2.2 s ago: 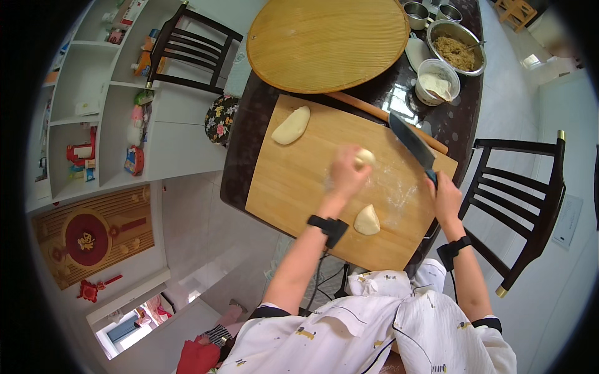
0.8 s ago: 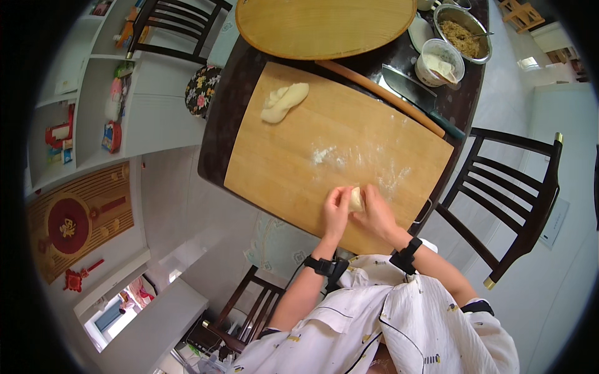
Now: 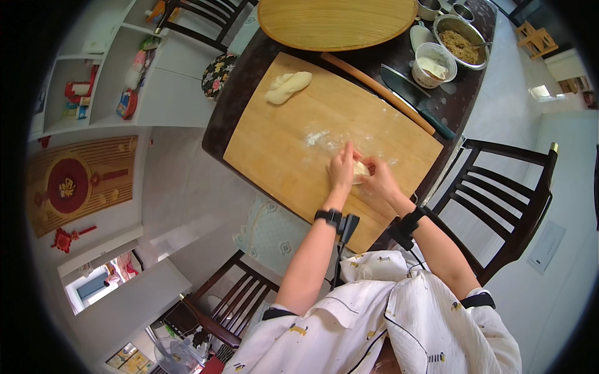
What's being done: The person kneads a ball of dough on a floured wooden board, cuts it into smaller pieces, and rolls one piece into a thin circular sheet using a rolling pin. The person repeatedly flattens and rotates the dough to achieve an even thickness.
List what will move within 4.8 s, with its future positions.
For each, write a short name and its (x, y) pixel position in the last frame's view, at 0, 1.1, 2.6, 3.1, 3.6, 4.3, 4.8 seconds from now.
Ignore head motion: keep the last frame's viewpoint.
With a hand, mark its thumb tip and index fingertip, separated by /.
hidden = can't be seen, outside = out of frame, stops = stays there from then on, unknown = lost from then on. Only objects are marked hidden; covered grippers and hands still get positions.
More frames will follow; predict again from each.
dough portion for a round wrapper: (359, 171) (356, 169) hidden hidden hidden (347, 155) (339, 147)
left hand: (347, 145)/(352, 158) (353, 139)/(349, 145) (343, 156)/(346, 166) (344, 154)/(355, 161) (345, 149)/(357, 159) (335, 127)/(343, 135) (327, 116)/(339, 124)
right hand: (358, 181)/(361, 165) (358, 187)/(363, 172) (352, 189)/(351, 176) (353, 183)/(351, 170) (356, 181)/(351, 168) (352, 174)/(351, 158) (345, 169)/(346, 150)

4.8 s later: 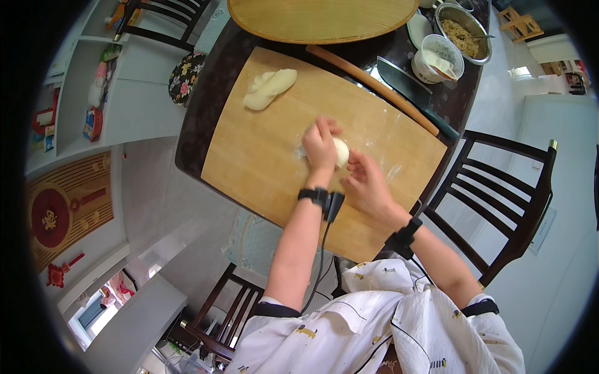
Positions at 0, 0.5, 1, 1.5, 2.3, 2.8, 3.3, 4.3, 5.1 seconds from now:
dough portion for a round wrapper: (339, 152) (330, 144) (339, 173) (349, 169) (365, 165) (352, 172) (340, 170) (340, 170) (322, 172)
small dough chunk: (262, 80) (262, 80) (262, 80) (262, 80) (262, 80) (261, 78) (276, 117) hidden hidden
long dough lump: (272, 90) (272, 90) (272, 90) (272, 90) (272, 90) (275, 84) (294, 121) hidden hidden
large round bamboo tray: (324, 7) (324, 7) (324, 7) (324, 7) (324, 7) (324, 7) outside outside outside
left hand: (324, 118)/(335, 125) (314, 112)/(325, 113) (325, 160)/(330, 145) (331, 162)/(336, 143) (284, 172)/(285, 161) (269, 102)/(245, 89) (299, 130)/(283, 116) (325, 143)/(324, 137) (333, 172)/(317, 160)
right hand: (346, 176)/(346, 154) (347, 167)/(345, 142) (356, 184)/(354, 169) (360, 165)/(356, 149) (324, 163)/(330, 130) (350, 174)/(361, 161) (364, 49)/(361, 51) (355, 37)/(348, 37) (449, 75)/(448, 68)

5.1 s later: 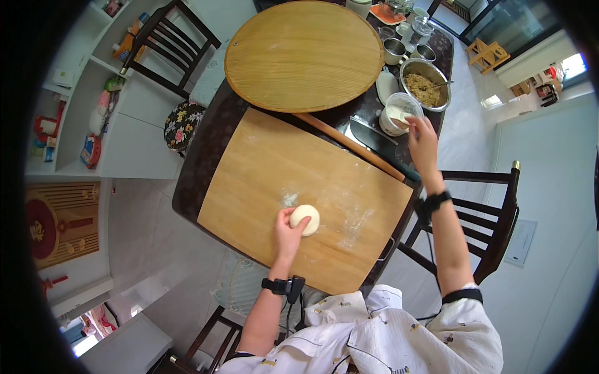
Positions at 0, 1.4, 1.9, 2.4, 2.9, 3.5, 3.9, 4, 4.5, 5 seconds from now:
dough portion for a round wrapper: (305, 220) (316, 215) (319, 213) (323, 220) (326, 227) (325, 237) (313, 212) (311, 209) (329, 253) (302, 198)
wooden rolling pin: (352, 146) (352, 146) (352, 146) (354, 143) (352, 134) (330, 247) (313, 213) (312, 210) (330, 254) (303, 200)
left hand: (314, 219)/(300, 209) (306, 217)/(292, 210) (311, 214)/(299, 208) (346, 198)/(332, 173) (318, 224)/(306, 221) (293, 253)/(278, 240) (271, 202)/(254, 185) (269, 197)/(251, 182) (295, 264)/(279, 251) (261, 183)/(242, 168)
right hand: (410, 126)/(409, 120) (351, 205)/(345, 201) (382, 178)/(378, 168) (405, 165)/(403, 154) (378, 153)/(380, 145) (354, 245)/(348, 231) (326, 190)/(331, 164) (324, 184)/(329, 158) (352, 239)/(353, 217) (324, 159)/(331, 137)

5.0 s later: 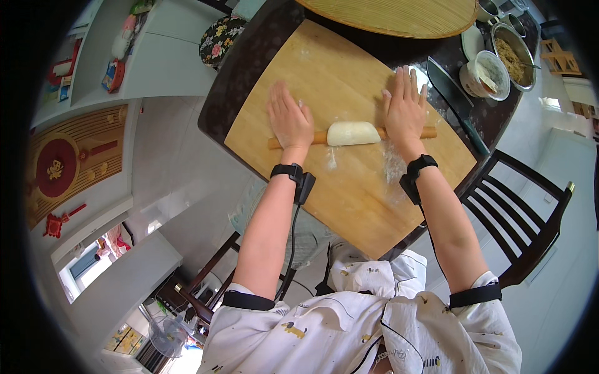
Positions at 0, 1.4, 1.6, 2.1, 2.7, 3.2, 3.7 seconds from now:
dough portion for a round wrapper: (353, 134) (361, 191) (364, 190) (366, 191) (359, 191) (359, 191) (365, 165)
wooden rolling pin: (353, 137) (354, 215) (356, 213) (358, 213) (362, 220) (354, 209) (363, 168)
left hand: (306, 107)/(285, 87) (353, 185)/(350, 179) (360, 184)/(358, 181) (357, 180)/(354, 177) (203, 186)/(205, 184) (320, 191)/(307, 170) (319, 136)/(298, 116)
right hand: (386, 95)/(400, 73) (387, 215)/(386, 206) (390, 215)/(388, 205) (389, 216)/(388, 203) (396, 216)/(396, 209) (385, 209)/(400, 188) (399, 144)/(418, 123)

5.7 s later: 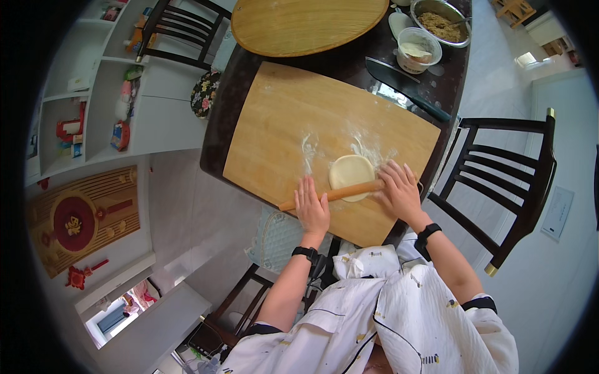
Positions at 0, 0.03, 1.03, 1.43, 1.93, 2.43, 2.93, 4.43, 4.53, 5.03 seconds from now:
dough portion for a round wrapper: (352, 178) (352, 178) (351, 163) (351, 183) (343, 165) (343, 165) (343, 165) (352, 167) stops
wooden rolling pin: (349, 192) (349, 192) (347, 182) (356, 214) (347, 185) (344, 162) (350, 193) (348, 153) (350, 158) (342, 207)
left hand: (323, 194)/(311, 177) (323, 192)/(310, 175) (350, 167)/(330, 145) (332, 188)/(323, 184) (320, 175)/(302, 156) (311, 144)/(289, 128) (321, 203)/(306, 186) (350, 162)/(352, 142) (353, 152)/(350, 143) (326, 191)/(320, 185)
right hand: (379, 192)/(381, 175) (377, 192)/(381, 171) (387, 183)/(387, 168) (393, 206)/(390, 198) (378, 172)/(387, 147) (381, 135)/(390, 114) (381, 194)/(392, 169) (384, 164)/(392, 159) (386, 169)/(395, 162) (381, 201)/(381, 192)

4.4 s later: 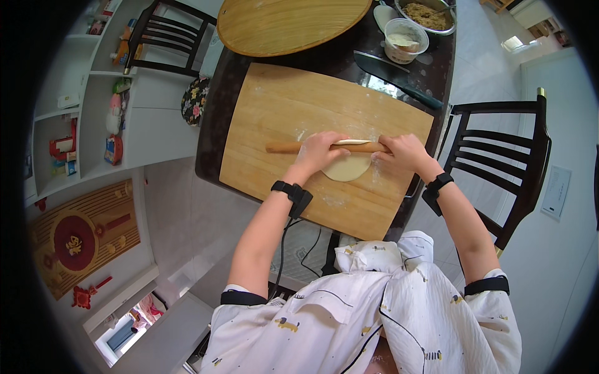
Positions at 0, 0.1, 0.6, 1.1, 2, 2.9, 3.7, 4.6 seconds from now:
dough portion for a round wrapper: (347, 160) (348, 158) (344, 158) (344, 158) (344, 158) (329, 165) stops
wooden rolling pin: (342, 147) (344, 152) (341, 201) (341, 163) (329, 113) (327, 106) (327, 106) (326, 100)
left hand: (345, 155)/(345, 135) (347, 146)/(344, 137) (322, 187)/(317, 181) (306, 152)/(285, 136) (291, 103)/(277, 94) (322, 180)/(318, 173) (319, 173)/(316, 175) (348, 156)/(328, 134)
right hand: (379, 155)/(387, 149) (381, 160)/(389, 152) (379, 192)/(379, 183) (368, 133)/(376, 110) (361, 85)/(371, 68) (400, 37)/(397, 31) (375, 84)/(366, 81) (380, 112)/(372, 96)

